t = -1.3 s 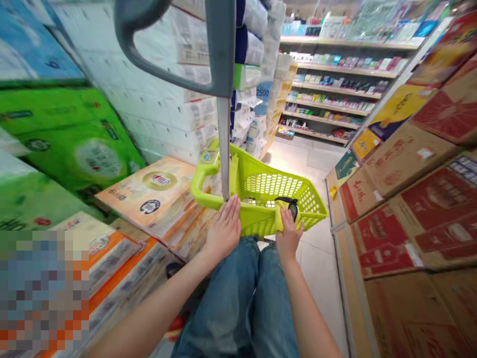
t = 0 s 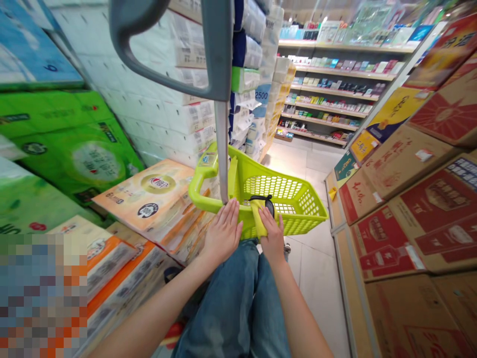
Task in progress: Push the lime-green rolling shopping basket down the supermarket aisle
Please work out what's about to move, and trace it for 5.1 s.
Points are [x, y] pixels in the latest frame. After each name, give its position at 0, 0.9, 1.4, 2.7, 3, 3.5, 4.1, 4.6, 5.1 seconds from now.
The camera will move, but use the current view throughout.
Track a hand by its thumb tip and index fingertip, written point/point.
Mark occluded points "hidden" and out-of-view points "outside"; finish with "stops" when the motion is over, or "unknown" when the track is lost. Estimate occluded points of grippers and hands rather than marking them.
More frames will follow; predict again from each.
yellow and gray cleaning cloth: [262, 212] [287, 215] [252, 211] [267, 212] [260, 212] [252, 212] [284, 215] [278, 215] [249, 212]
right hand: [266, 232]/[258, 210] [286, 234]/[281, 212] [256, 232]/[247, 208] [263, 230]/[260, 206] [264, 234]/[256, 210] [253, 232]/[246, 206] [277, 231]/[275, 209] [279, 236]/[273, 212] [247, 231]/[239, 206]

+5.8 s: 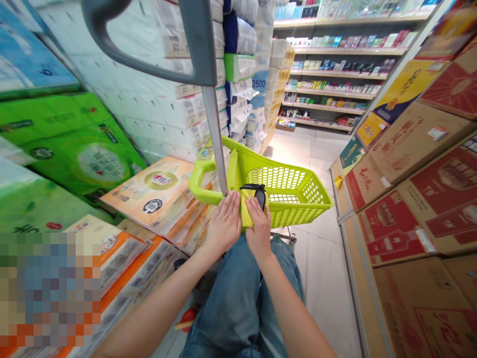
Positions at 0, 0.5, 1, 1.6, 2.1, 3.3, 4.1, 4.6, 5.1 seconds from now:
yellow and gray cleaning cloth: [252, 203] [292, 205] [264, 205] [249, 202] [291, 204] [262, 203] [265, 203] [252, 201] [286, 204]
right hand: [253, 223]/[245, 198] [287, 224]/[284, 202] [269, 223]/[260, 200] [249, 221]/[239, 197] [285, 222]/[282, 200] [267, 222]/[257, 199] [270, 224]/[261, 200] [254, 220]/[244, 196] [284, 224]/[279, 201]

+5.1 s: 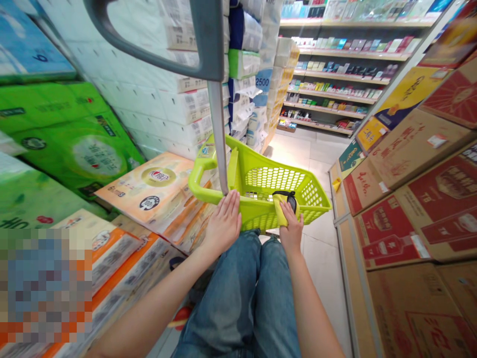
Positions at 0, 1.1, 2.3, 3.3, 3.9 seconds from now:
yellow and gray cleaning cloth: [285, 206] [248, 200] [289, 207] [277, 204] [286, 205]
right hand: [283, 225]/[278, 203] [248, 219]/[241, 195] [288, 226]/[283, 203] [272, 220]/[268, 199] [282, 223]/[279, 201]

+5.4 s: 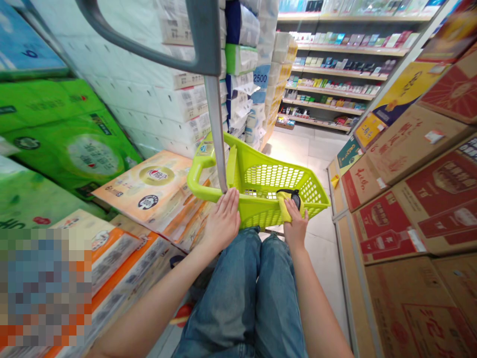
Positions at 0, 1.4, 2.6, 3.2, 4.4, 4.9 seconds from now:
lime-green rolling shopping basket: hidden [258, 184] [260, 201] [259, 199] [254, 198] [253, 197]
yellow and gray cleaning cloth: [288, 203] [273, 203] [286, 222] [300, 227] [322, 232] [286, 223]
right hand: [287, 221]/[282, 199] [274, 221]/[268, 198] [288, 240]/[278, 218] [293, 245]/[291, 220] [322, 251]/[318, 229] [284, 242]/[279, 217]

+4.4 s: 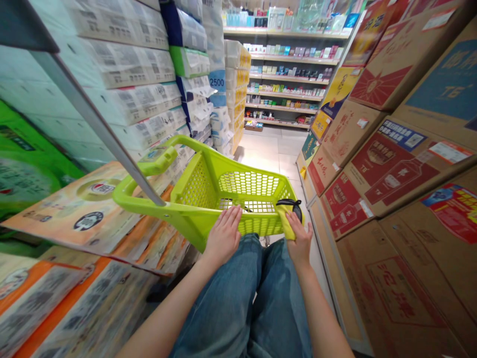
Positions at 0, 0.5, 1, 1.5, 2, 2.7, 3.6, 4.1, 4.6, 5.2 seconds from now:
yellow and gray cleaning cloth: [288, 216] [253, 214] [298, 213] [259, 217] [278, 214] [294, 211] [297, 213] [268, 213] [268, 213] [291, 213]
right hand: [291, 234]/[284, 214] [254, 233]/[246, 209] [299, 232]/[294, 211] [264, 235]/[252, 214] [273, 232]/[269, 208] [291, 228]/[288, 207] [293, 229]/[291, 207] [271, 231]/[262, 210] [265, 231]/[259, 208] [294, 231]/[287, 210]

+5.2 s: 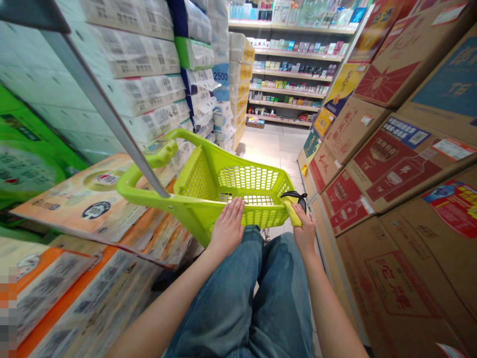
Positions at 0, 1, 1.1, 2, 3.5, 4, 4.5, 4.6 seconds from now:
yellow and gray cleaning cloth: [294, 208] [268, 206] [254, 207] [255, 208] [264, 207] [297, 208] [254, 207] [264, 208]
right hand: [297, 225]/[290, 204] [264, 224]/[259, 201] [254, 223]/[246, 202] [256, 226]/[246, 205] [260, 225]/[254, 202] [298, 223]/[292, 203] [255, 224]/[245, 204] [268, 224]/[258, 205]

